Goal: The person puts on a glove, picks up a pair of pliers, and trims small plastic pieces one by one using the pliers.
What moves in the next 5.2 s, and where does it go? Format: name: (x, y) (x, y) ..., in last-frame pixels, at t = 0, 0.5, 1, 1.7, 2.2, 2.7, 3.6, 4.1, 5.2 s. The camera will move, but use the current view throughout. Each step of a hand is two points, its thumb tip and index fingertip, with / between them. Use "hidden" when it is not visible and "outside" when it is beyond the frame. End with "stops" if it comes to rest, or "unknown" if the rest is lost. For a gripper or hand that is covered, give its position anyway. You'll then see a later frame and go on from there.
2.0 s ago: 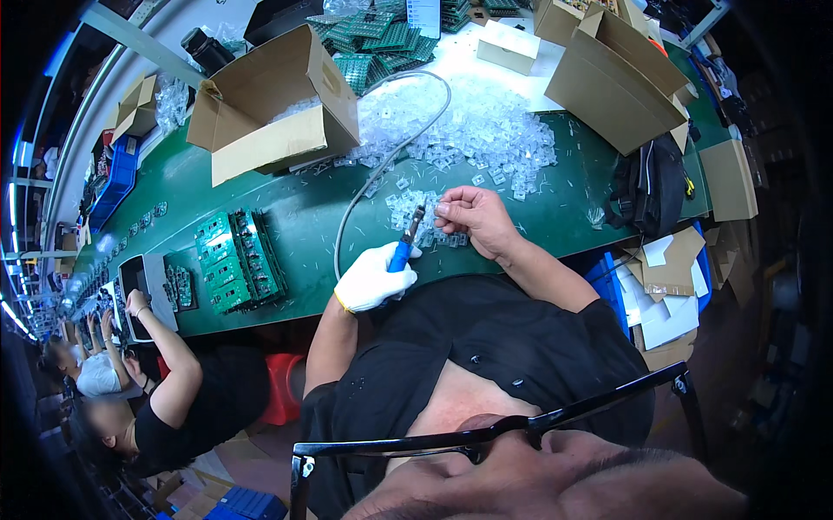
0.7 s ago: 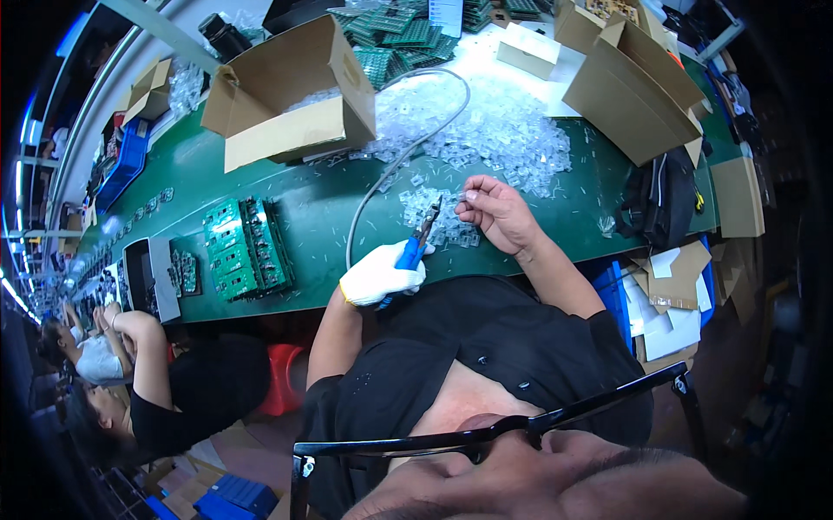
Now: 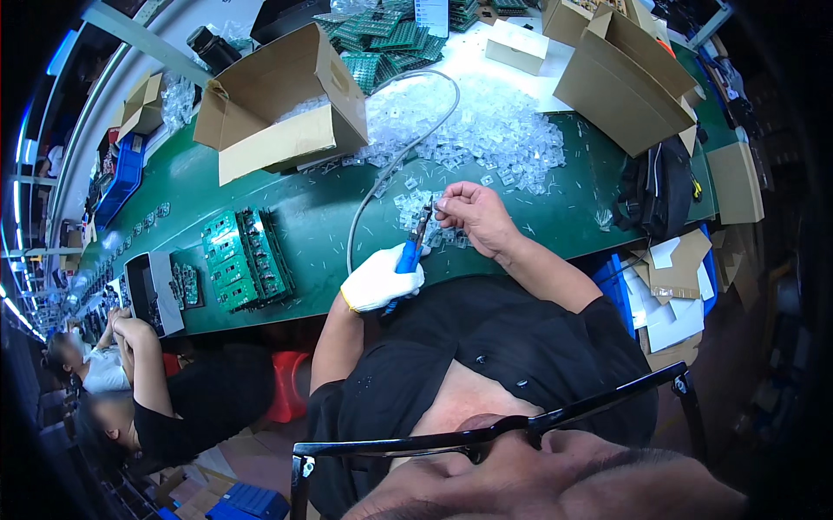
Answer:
small clear plastic piece: hidden hidden hidden (467, 190) (432, 198) (430, 201) hidden hidden hidden
small clear plastic piece: hidden hidden hidden hidden hidden hidden (506, 179) (478, 189) (431, 201)
right hand: (441, 201)/(440, 199) (445, 201)/(446, 200) (494, 195)/(493, 185) (470, 188)/(465, 183) (440, 194)/(435, 188) (436, 201)/(433, 194) (515, 181)/(508, 169) (480, 190)/(477, 177) (436, 201)/(435, 193)

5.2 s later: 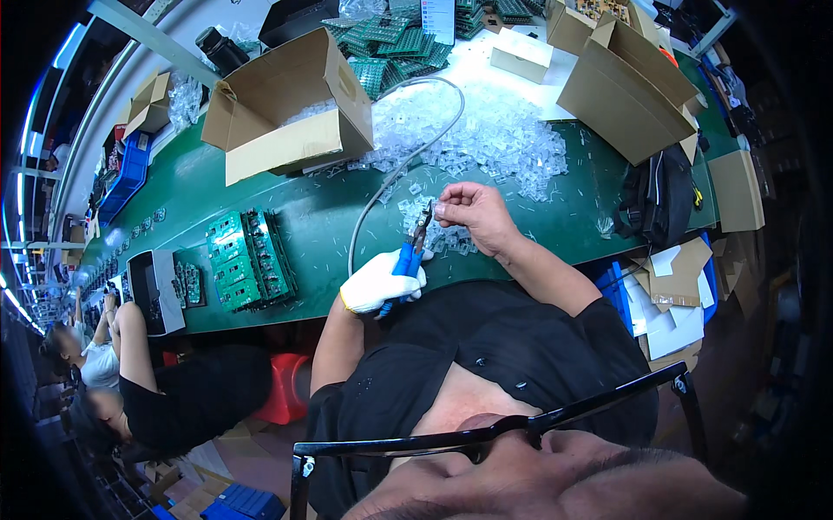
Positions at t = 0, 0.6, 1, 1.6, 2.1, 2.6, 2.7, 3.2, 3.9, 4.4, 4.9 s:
small clear plastic piece: hidden hidden (519, 188) (452, 199) (439, 208) (438, 208) (438, 210) hidden hidden hidden hidden
small clear plastic piece: hidden hidden hidden hidden hidden hidden hidden hidden (492, 182) (449, 199) (437, 207)
right hand: (440, 206)/(439, 199) (471, 224)/(474, 209) (527, 196)/(520, 186) (459, 194)/(454, 188) (441, 210)/(442, 203) (439, 209)/(441, 202) (441, 211)/(443, 205) (465, 225)/(469, 214) (494, 182)/(490, 173) (455, 197)/(449, 193) (441, 210)/(440, 205)

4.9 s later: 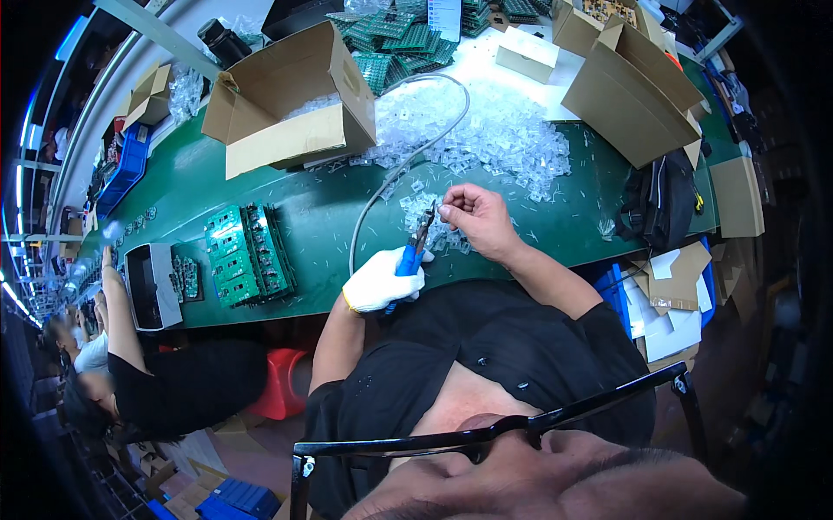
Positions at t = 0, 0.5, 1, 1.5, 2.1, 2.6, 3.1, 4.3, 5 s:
blue-handled pliers: (416, 244) (412, 243) (412, 243) (416, 244) (417, 243) (416, 246) (407, 240) (398, 233) (412, 238)
small clear plastic piece: hidden hidden (500, 177) (471, 194) (448, 200) (438, 204) (443, 206) hidden hidden
small clear plastic piece: hidden hidden hidden hidden hidden hidden hidden (426, 184) (435, 200)
left hand: (424, 281)/(429, 261) (421, 279)/(426, 258) (420, 279)/(425, 257) (424, 281)/(431, 260) (423, 282)/(431, 259) (420, 282)/(431, 259) (416, 272)/(426, 254) (403, 269)/(420, 244) (415, 279)/(432, 252)
right hand: (443, 208)/(442, 203) (476, 215)/(477, 204) (510, 182)/(505, 172) (474, 192)/(470, 185) (455, 200)/(450, 186) (439, 212)/(439, 193) (444, 211)/(447, 195) (425, 184)/(419, 180) (438, 201)/(431, 188)

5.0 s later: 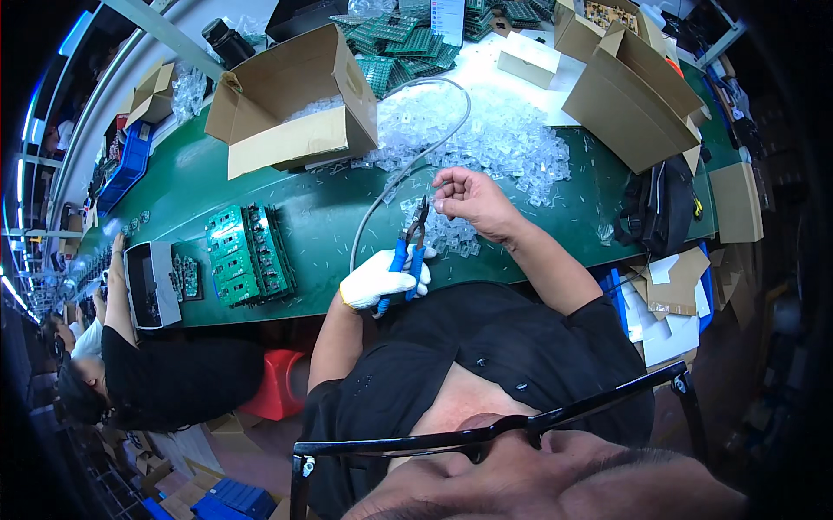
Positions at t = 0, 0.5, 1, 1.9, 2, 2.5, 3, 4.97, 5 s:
small clear plastic piece: (436, 203) (459, 211) hidden hidden hidden hidden hidden hidden hidden
small clear plastic piece: hidden hidden hidden (498, 179) (496, 180) (451, 195) (439, 201) stops
right hand: (438, 204)/(432, 191) (461, 215)/(459, 211) (501, 185)/(498, 173) (500, 181)/(501, 176) (499, 183)/(495, 177) (457, 192)/(455, 185) (441, 202)/(443, 196) stops

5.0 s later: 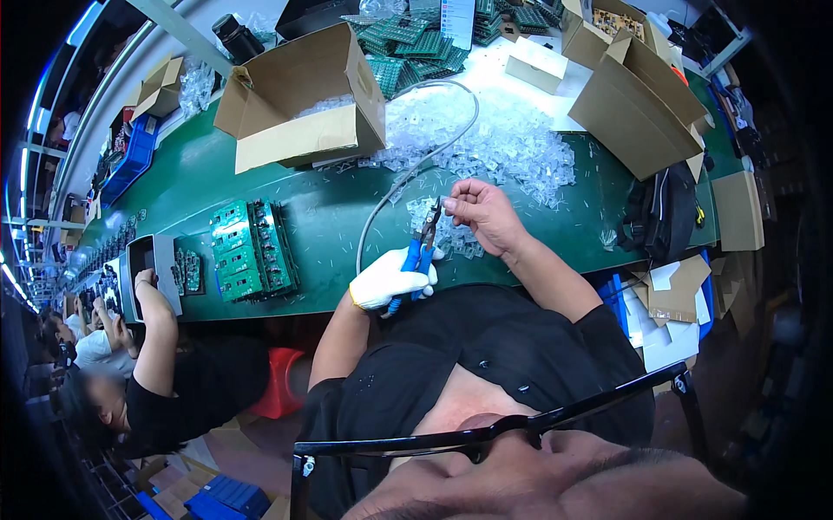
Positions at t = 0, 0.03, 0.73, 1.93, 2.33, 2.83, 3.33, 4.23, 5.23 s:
small clear plastic piece: hidden hidden hidden hidden hidden (525, 191) (515, 190) (449, 204) (456, 211)
right hand: (450, 201)/(451, 196) (449, 202)/(451, 197) (490, 219)/(493, 209) (452, 212)/(453, 181) (465, 215)/(464, 188) (528, 198)/(525, 182) (519, 196)/(517, 174) (452, 202)/(453, 197) (458, 209)/(460, 204)

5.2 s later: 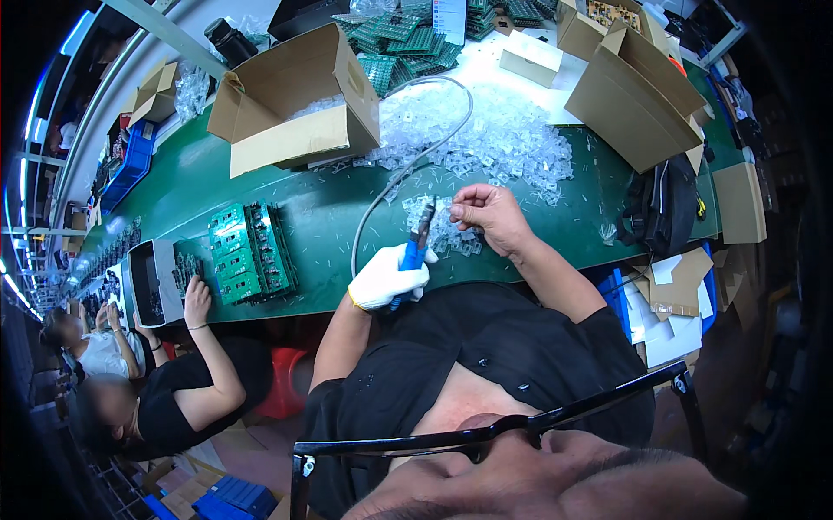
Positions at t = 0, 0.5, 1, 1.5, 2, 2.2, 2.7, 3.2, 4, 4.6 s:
small clear plastic piece: hidden hidden (500, 186) (489, 189) (445, 202) (444, 204) (456, 203) (460, 192) hidden hidden
right hand: (452, 206)/(454, 201) (500, 198)/(496, 183) (503, 193)/(498, 173) (488, 194)/(488, 181) (454, 201)/(448, 189) (450, 206)/(448, 187) (459, 205)/(456, 175) (458, 196)/(458, 189) (452, 209)/(443, 191) (449, 206)/(445, 175)

